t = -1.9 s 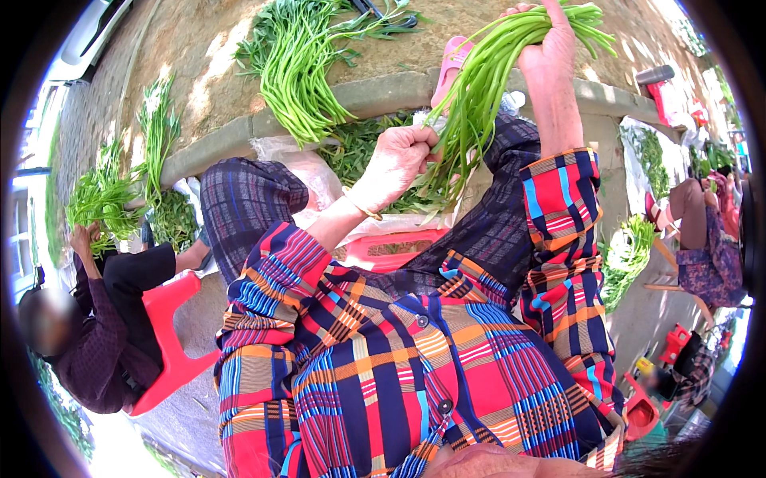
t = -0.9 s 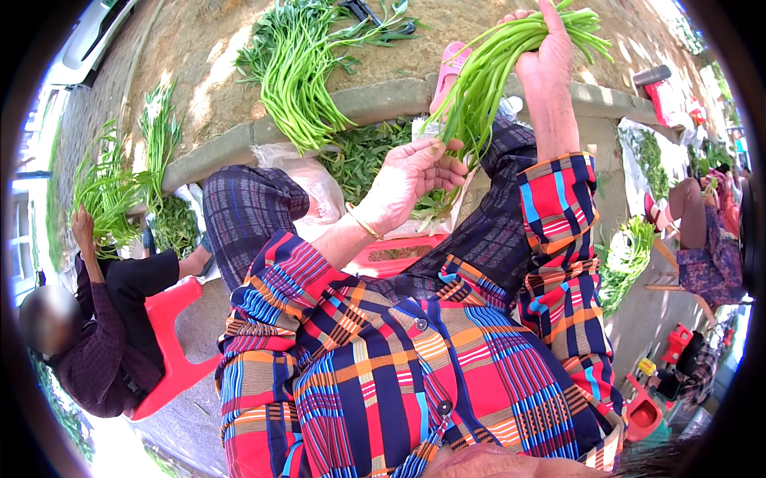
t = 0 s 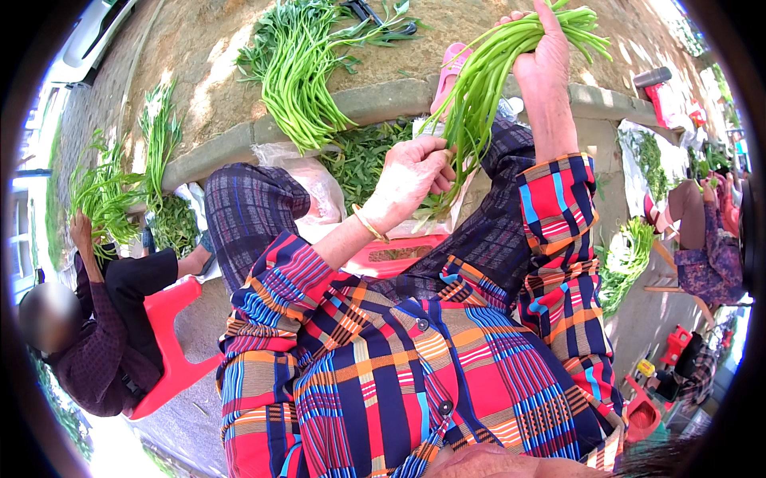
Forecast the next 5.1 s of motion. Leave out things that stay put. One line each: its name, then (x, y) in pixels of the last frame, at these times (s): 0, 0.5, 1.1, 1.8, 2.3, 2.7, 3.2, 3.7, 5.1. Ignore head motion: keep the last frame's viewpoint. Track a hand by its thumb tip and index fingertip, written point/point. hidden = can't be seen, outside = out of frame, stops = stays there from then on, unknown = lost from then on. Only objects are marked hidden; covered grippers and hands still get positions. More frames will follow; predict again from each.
left hand: (447, 153)/(456, 154) (433, 150)/(447, 149) (439, 133)/(453, 138) (442, 124)/(457, 129) (445, 144)/(458, 137) (439, 140)/(452, 128) (441, 131)/(455, 126) (439, 128)/(450, 127) (407, 130)/(416, 131)

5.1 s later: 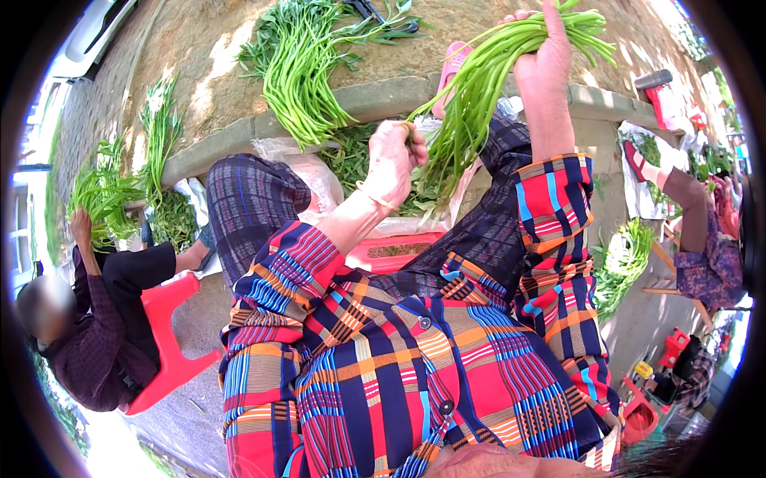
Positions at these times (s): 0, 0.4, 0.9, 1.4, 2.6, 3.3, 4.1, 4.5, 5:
bunch of green water spinach stems: (485, 74) (487, 75) (479, 73) (481, 81) (484, 80) (470, 86) (485, 39) (507, 65) (499, 79)
left hand: (409, 127)/(418, 128) (406, 151)/(414, 144) (442, 121)/(437, 113) (421, 110)/(424, 106) (435, 119)/(430, 114) (435, 120)/(430, 123) (382, 143)/(394, 131) (379, 117)/(385, 109) (331, 103)/(343, 100)
right hand: (546, 1)/(542, 14) (551, 6)/(546, 19) (532, 1)/(530, 17) (546, 7)/(540, 20) (534, 8)/(530, 16) (512, 9)/(514, 11) outside outside (633, 27)/(612, 22)

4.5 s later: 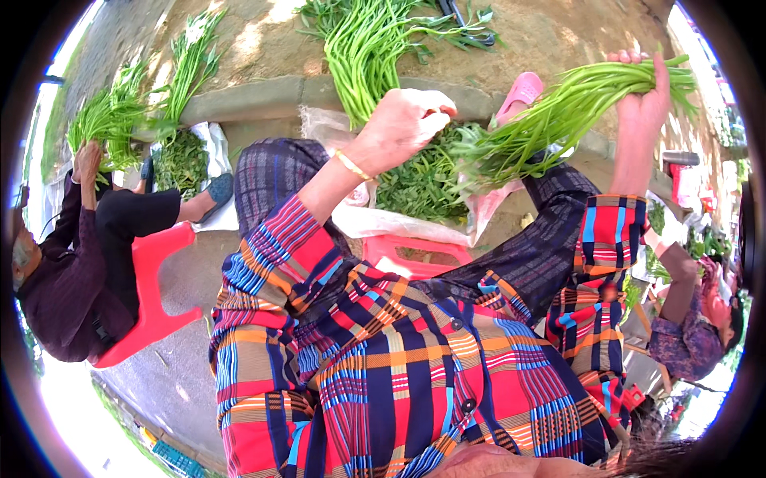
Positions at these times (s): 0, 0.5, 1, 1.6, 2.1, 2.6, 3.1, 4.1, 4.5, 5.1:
bunch of green water spinach stems: (565, 108) (553, 117) (558, 123) stops
left hand: (444, 118)/(449, 112) (398, 90)/(409, 91) (404, 96)/(414, 96) (455, 135)/(460, 116) (440, 136)/(444, 134) (437, 136)/(440, 132) (436, 137)/(441, 137) (435, 152)/(446, 155) (438, 153)/(444, 148) (462, 140)/(469, 128)
right hand: (660, 58)/(649, 62) (682, 113)/(666, 101) (685, 123)/(669, 110) (681, 112)/(663, 100) (683, 118)/(664, 103) (684, 121)/(667, 105) (684, 121)/(667, 105) (683, 121)/(667, 106) (683, 121)/(666, 104) (680, 116)/(662, 99)

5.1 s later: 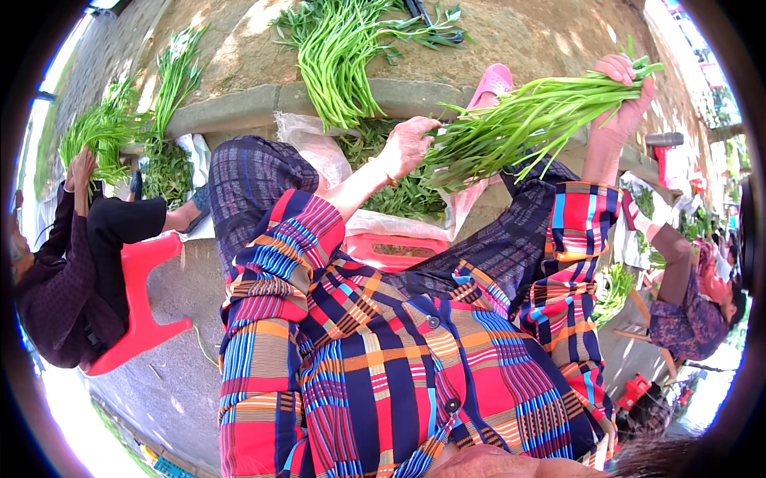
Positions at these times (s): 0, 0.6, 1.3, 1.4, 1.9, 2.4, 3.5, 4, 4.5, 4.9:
left hand: (433, 140)/(440, 127) (415, 136)/(420, 137) (438, 139)/(443, 129) (438, 142)/(442, 136) (392, 157)/(399, 154) (436, 145)/(438, 133) (444, 139)/(447, 129) (410, 139)/(415, 137) (421, 130)/(426, 121) (437, 129)/(444, 123)

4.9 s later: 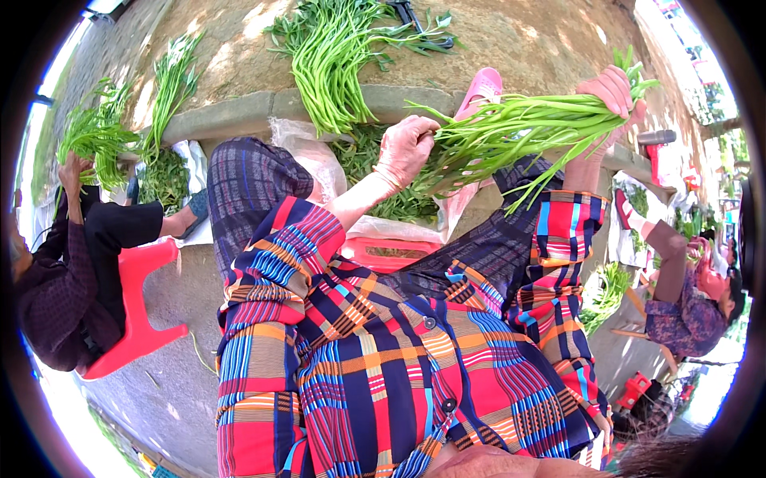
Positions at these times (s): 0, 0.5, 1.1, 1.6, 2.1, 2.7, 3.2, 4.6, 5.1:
bunch of green water spinach stems: (527, 128) (528, 127) (521, 127) (520, 126) (515, 122) (519, 128) (511, 128) stops
left hand: (430, 136)/(437, 130) (456, 163)/(463, 150) (430, 127)/(429, 106) (456, 166)/(461, 159) (468, 158)/(457, 145) (459, 159)/(459, 147) (432, 146)/(436, 159) (421, 199)/(441, 196) (423, 194)/(438, 191)
right hand: (649, 111)/(631, 95) (644, 107)/(625, 95) (637, 103)/(618, 91) (635, 102)/(616, 91) (632, 100)/(611, 89) (631, 106)/(612, 93) stops

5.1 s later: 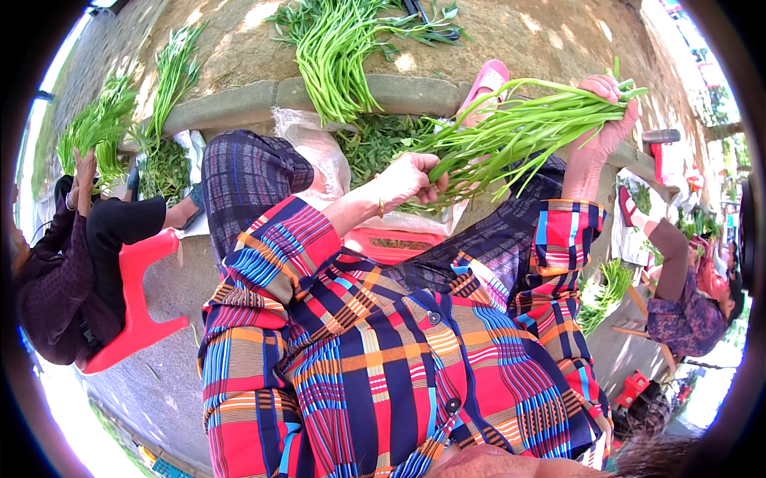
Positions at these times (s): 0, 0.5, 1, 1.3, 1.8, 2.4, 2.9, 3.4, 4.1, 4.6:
left hand: (430, 187)/(445, 184) (440, 171)/(454, 169) (431, 176)/(445, 173) (440, 180)/(454, 169) (444, 172)/(452, 174) (440, 173)/(451, 174) (453, 175)/(466, 170) (445, 170)/(454, 173) (468, 162)/(466, 167) (435, 145)/(437, 150)
right hand: (641, 108)/(622, 96) (642, 110)/(622, 97) (641, 109)/(622, 96) (641, 109)/(622, 96) (638, 106)/(619, 95) (632, 100)/(610, 88) stops

